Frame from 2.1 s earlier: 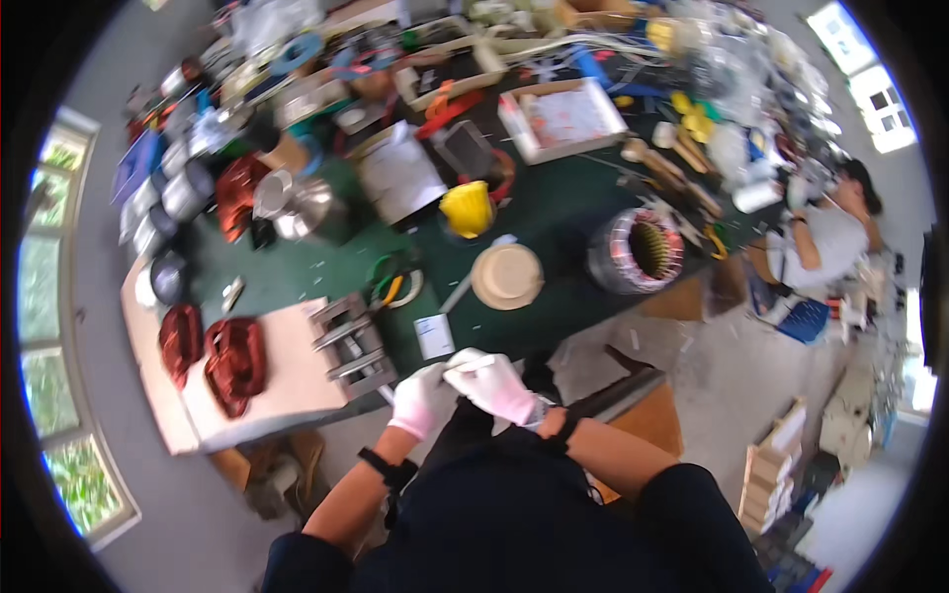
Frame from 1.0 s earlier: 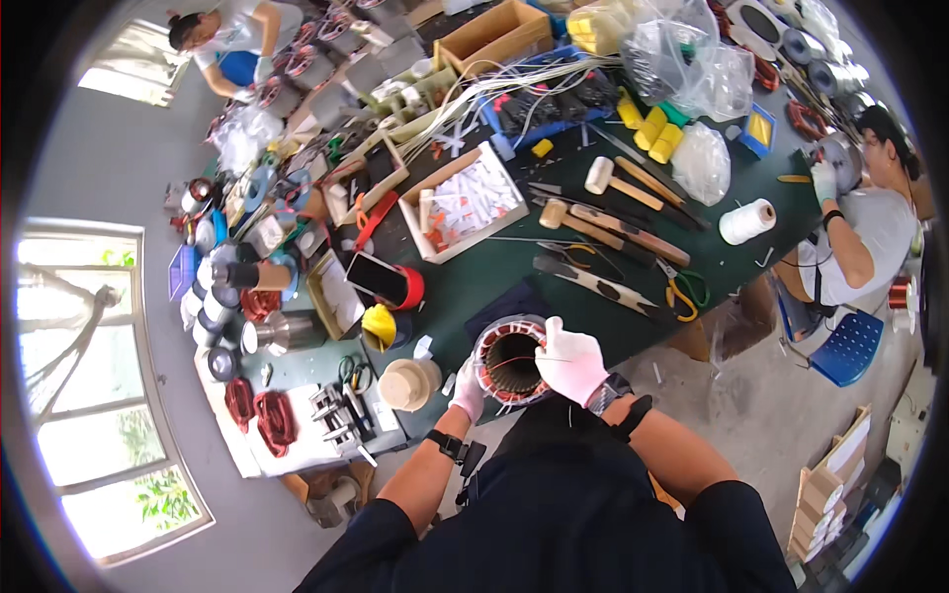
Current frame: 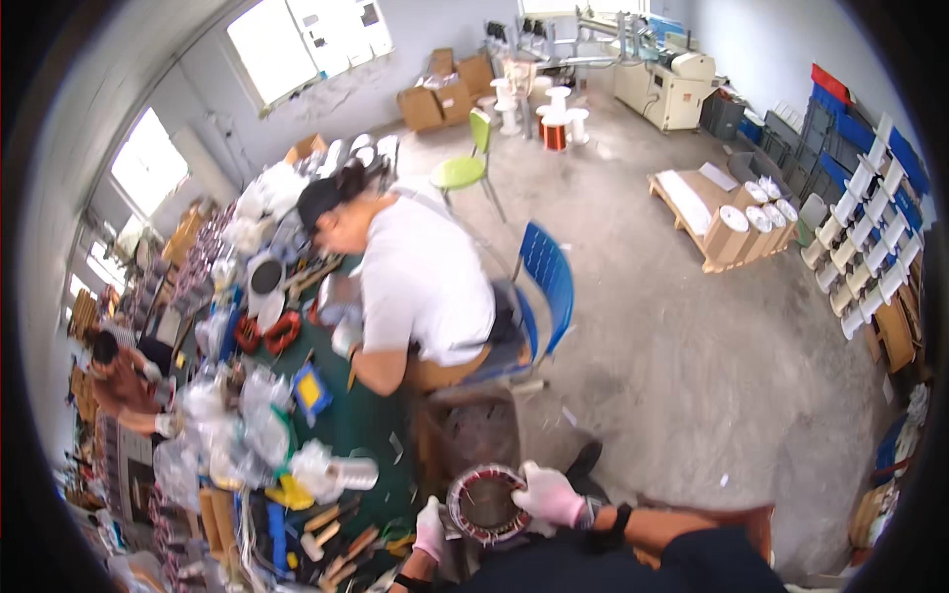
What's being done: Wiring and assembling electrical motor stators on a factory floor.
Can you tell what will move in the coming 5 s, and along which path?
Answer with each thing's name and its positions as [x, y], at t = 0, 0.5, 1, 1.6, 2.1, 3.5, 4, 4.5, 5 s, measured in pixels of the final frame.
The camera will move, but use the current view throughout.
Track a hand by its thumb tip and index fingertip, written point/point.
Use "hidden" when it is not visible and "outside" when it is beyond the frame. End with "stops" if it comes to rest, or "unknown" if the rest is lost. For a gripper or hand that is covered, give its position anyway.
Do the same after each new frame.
grey stator with copper windings: [488, 506] [656, 284] [640, 161] [559, 97] [503, 78] [329, 114] [273, 145] [229, 175] [197, 204]
left hand: [436, 492]/[456, 500] [603, 289]/[615, 307] [605, 178]/[614, 193] [538, 115]/[546, 124] [486, 96]/[496, 101] [325, 135]/[331, 137] [270, 162]/[276, 165] [225, 193]/[231, 194] [196, 220]/[201, 222]
right hand: [521, 488]/[529, 475] [678, 284]/[685, 282] [654, 161]/[660, 161] [569, 92]/[570, 92] [508, 73]/[509, 73] [328, 109]/[326, 109] [275, 140]/[275, 141] [229, 172]/[230, 172] [197, 199]/[198, 200]

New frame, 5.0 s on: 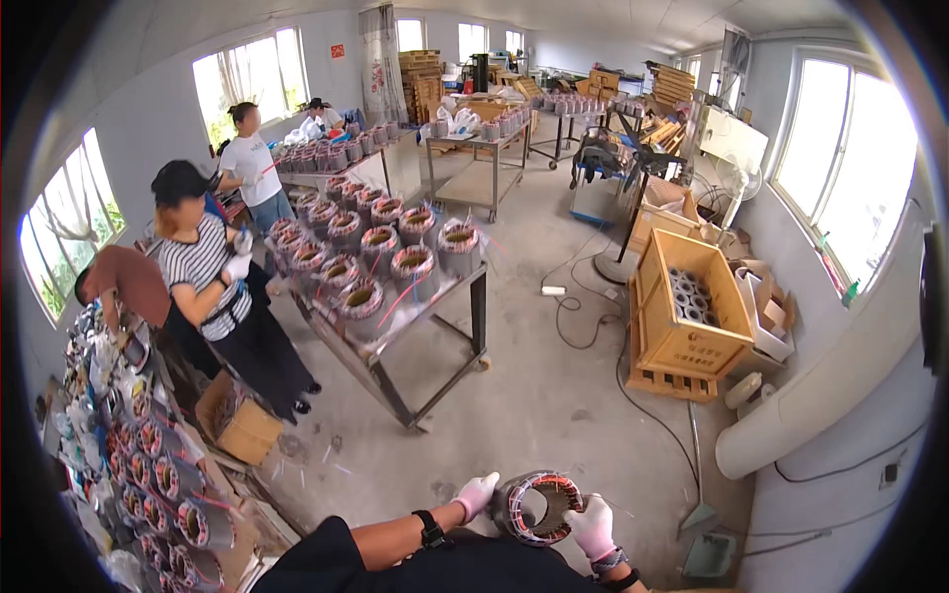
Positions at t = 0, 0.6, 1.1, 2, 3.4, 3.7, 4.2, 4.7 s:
grey stator with copper windings: [538, 507] [583, 299] [572, 221] [536, 162] [517, 140] [520, 136] [514, 102] [481, 108]
left hand: [497, 474]/[496, 489] [549, 297]/[551, 318] [540, 231]/[546, 246] [515, 172]/[519, 180] [503, 151]/[504, 158] [505, 145]/[508, 153] [498, 109]/[500, 114] [466, 118]/[471, 121]
right hand: [569, 510]/[578, 503] [603, 301]/[609, 301] [586, 218]/[590, 218] [546, 160]/[549, 161] [526, 140]/[528, 141] [529, 138]/[531, 139] [523, 104]/[523, 103] [488, 105]/[487, 106]

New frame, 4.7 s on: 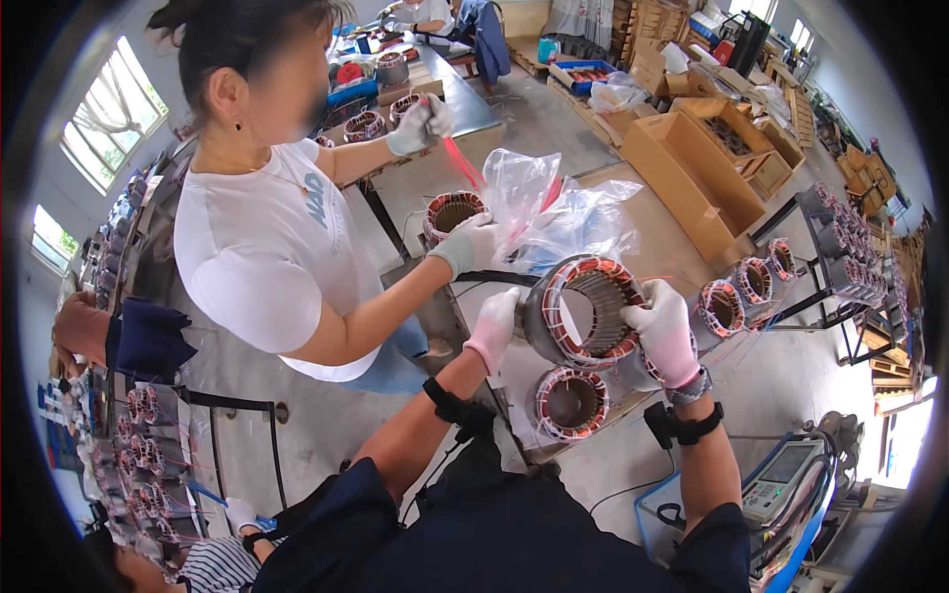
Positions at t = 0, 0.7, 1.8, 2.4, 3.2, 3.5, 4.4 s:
grey stator with copper windings: [584, 311] [530, 333] [511, 315] stops
left hand: [515, 289]/[529, 308] [489, 356]/[501, 360] [472, 352]/[485, 352] [538, 386]/[545, 370] [532, 424]/[555, 413] [549, 398]/[549, 394] [446, 377]/[458, 360]
right hand: [629, 311]/[634, 297] [553, 312]/[551, 299] [529, 283]/[530, 274] [579, 387]/[584, 360] [627, 431]/[625, 422] [626, 458]/[622, 449] [587, 474]/[592, 461]

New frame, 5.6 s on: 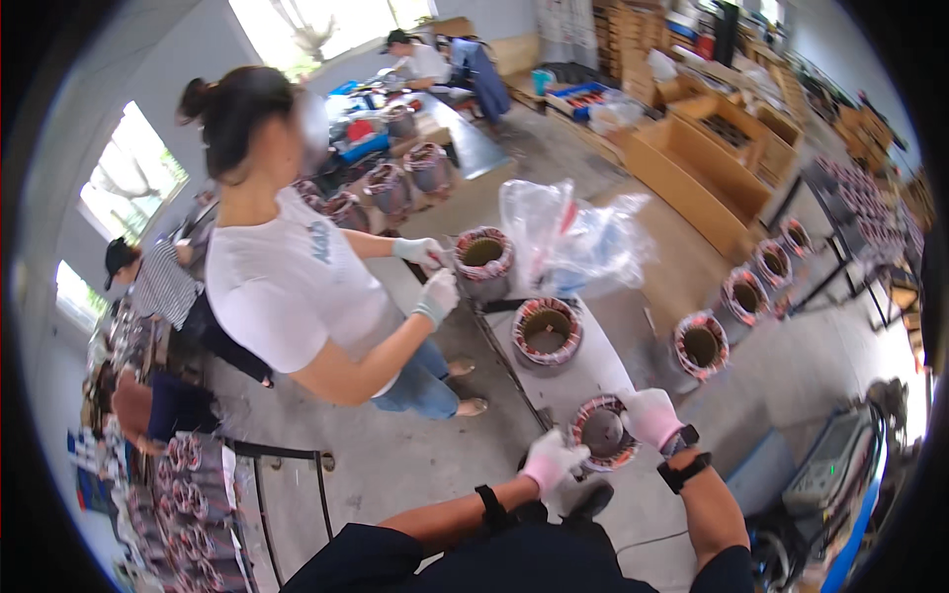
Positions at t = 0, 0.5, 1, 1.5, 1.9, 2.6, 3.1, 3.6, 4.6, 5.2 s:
blue trolley with electrical tester: [816, 497] [816, 497] [816, 497] [816, 497] [816, 497] [816, 497] [816, 497] [818, 495] [804, 502] [788, 490]
left hand: [585, 447]/[577, 449] [578, 456]/[583, 437] [588, 450]/[589, 443] [565, 418]/[569, 396] [609, 469]/[613, 448] [746, 445]/[759, 434] [822, 416]/[820, 415] [848, 392]/[846, 388] [817, 391]/[814, 385] [772, 407]/[766, 398]
right hand: [622, 410]/[620, 399] [661, 420]/[660, 409] [654, 501]/[651, 493] [676, 525]/[672, 518] [695, 512]/[692, 508] [717, 545]/[715, 542] [768, 550]/[753, 558] [753, 567]/[743, 566] outside [827, 567]/[821, 570]

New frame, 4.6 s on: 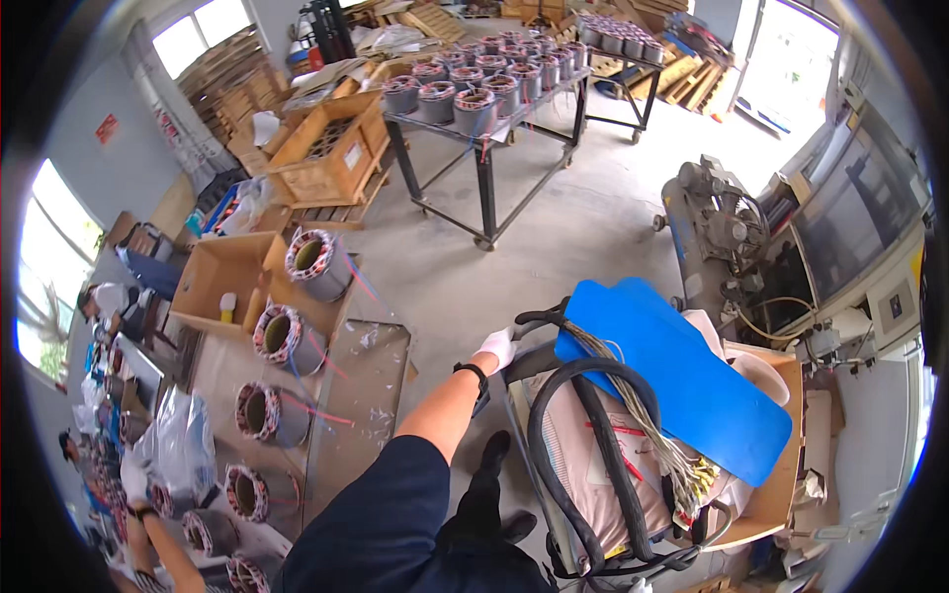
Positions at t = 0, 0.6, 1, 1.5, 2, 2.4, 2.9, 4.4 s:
blue trolley with electrical tester: [630, 442] [597, 441] [586, 465] [524, 506] [510, 513] [491, 533] [498, 508] [498, 508]
board of red and yellow test clips: [691, 482] [691, 482] [691, 482] [691, 482] [691, 482] [691, 482] [591, 476] hidden
left hand: [518, 342]/[513, 334] [442, 431]/[434, 422] [416, 481]/[409, 477] [400, 527]/[393, 524] [374, 537]/[367, 531] [445, 547]/[435, 530] outside outside
right hand: [638, 572]/[626, 577] [767, 431]/[762, 435] [719, 484]/[718, 480] [672, 512]/[673, 500] [645, 561]/[650, 545] [606, 555]/[604, 543] [596, 477]/[577, 465] unknown

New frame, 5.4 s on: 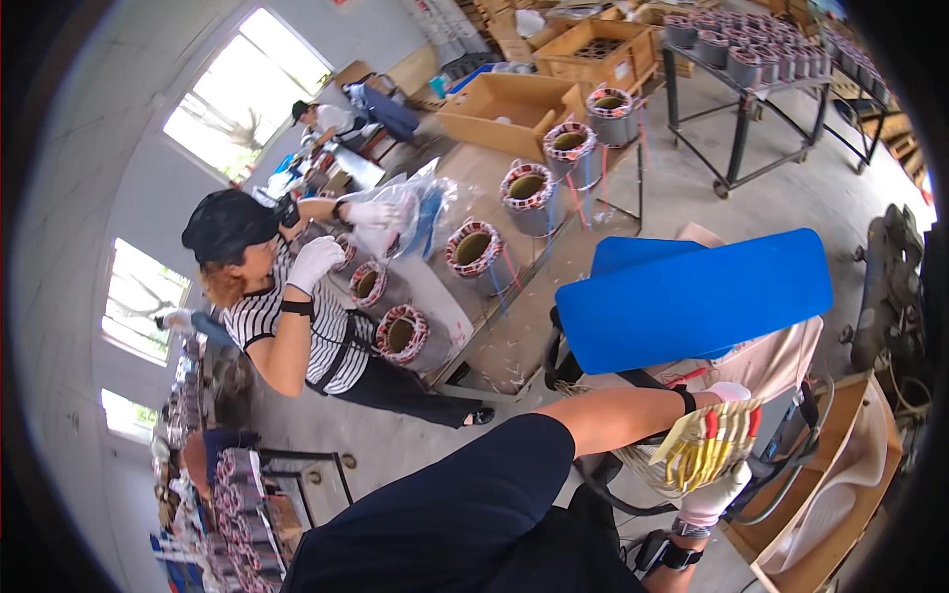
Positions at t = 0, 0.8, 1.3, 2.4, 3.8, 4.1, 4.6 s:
board of red and yellow test clips: [709, 442] [554, 379] [480, 405] [491, 407] [434, 420] [433, 422] [442, 413]
black sleeved test cable: [601, 489] [447, 454] [370, 391] stops
left hand: [741, 411]/[730, 401] [438, 399]/[446, 400] [414, 391]/[420, 386] [374, 367]/[374, 364] [381, 342]/[390, 336] [387, 345]/[391, 344] [372, 408]/[369, 400]
right hand: [744, 464]/[735, 431] [550, 393]/[553, 354] [433, 409]/[459, 373] [469, 407]/[482, 385] [409, 424]/[433, 406] [413, 424]/[436, 405] [422, 416]/[443, 395]

